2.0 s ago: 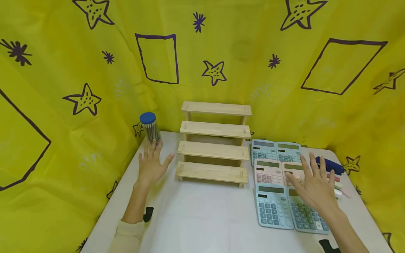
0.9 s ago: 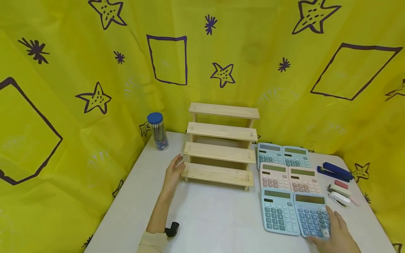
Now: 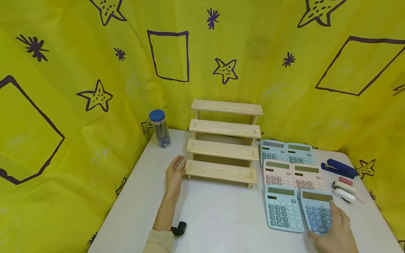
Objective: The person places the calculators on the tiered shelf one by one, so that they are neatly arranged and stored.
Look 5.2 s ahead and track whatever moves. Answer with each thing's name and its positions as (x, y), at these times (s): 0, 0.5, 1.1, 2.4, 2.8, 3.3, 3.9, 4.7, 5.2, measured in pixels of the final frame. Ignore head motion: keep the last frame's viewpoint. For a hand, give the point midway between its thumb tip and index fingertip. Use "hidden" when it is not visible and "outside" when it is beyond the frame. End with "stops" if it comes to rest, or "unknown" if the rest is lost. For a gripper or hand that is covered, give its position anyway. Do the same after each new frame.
blue calculator: (318, 212) (313, 189) (276, 149) (212, 103) stops
light teal calculator: (283, 208) (283, 208) (283, 208) (283, 208) (283, 208) (283, 208) (283, 208) (283, 204) (284, 173)
right hand: (324, 221) (319, 195) (283, 154) (210, 103) (214, 106) (252, 145) (277, 200) (280, 206) (282, 176)

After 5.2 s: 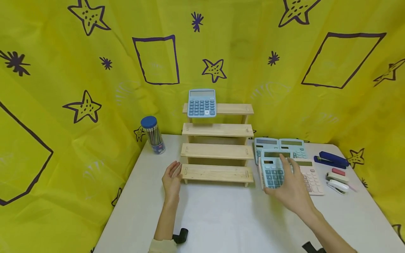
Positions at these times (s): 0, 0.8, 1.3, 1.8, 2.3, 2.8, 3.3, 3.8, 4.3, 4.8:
light teal calculator: (277, 169) (240, 107) (235, 104) stops
pink calculator: (306, 176) (306, 176) (306, 176) (306, 176) (306, 176) (306, 176) (303, 176) (303, 176) (302, 169) (284, 157)
right hand: (276, 172) (238, 109) (231, 102) (252, 114) (283, 149) (305, 177) (305, 182) (306, 179) (306, 175) (289, 164)

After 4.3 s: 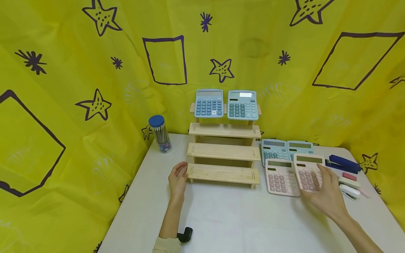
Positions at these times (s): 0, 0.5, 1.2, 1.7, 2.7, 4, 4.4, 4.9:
pink calculator: (311, 172) (292, 160) (249, 146) (225, 139) (209, 130) stops
right hand: (314, 178) (297, 166) (254, 152) (228, 144) (205, 134) (278, 179) stops

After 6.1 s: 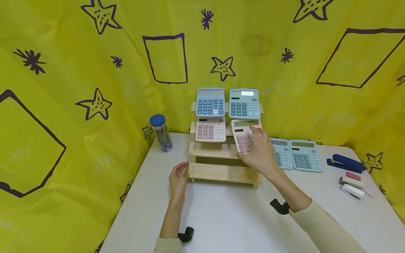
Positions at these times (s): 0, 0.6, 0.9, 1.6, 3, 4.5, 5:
pink calculator: (247, 136) (242, 130) stops
light teal calculator: (306, 155) (306, 155) (306, 155) (306, 155) (306, 156) (245, 161) (231, 156)
right hand: (248, 140) (238, 130) (245, 131) (294, 153) (309, 159) (249, 169) (233, 165)

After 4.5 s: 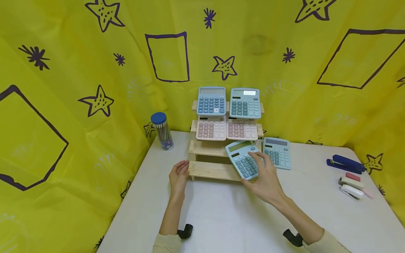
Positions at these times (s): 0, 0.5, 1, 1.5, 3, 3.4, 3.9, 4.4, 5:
light teal calculator: (245, 160) (231, 155) (223, 152) (217, 150) (209, 150) stops
light teal calculator: (277, 153) (277, 153) (277, 153) (277, 153) (277, 153) (277, 152) (277, 152) (284, 151) (270, 159)
right hand: (249, 167) (233, 163) (221, 159) (212, 155) (276, 145) (276, 151) (275, 153) (284, 154) (271, 166)

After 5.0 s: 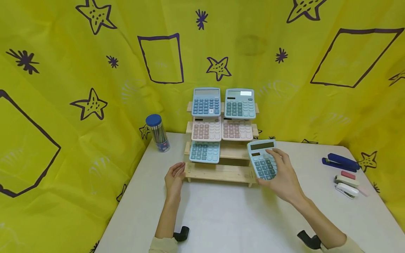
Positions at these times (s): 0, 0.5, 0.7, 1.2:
light teal calculator: (265, 160) (240, 162) (237, 158) (237, 152)
right hand: (266, 166) (241, 169) (237, 163) (231, 154)

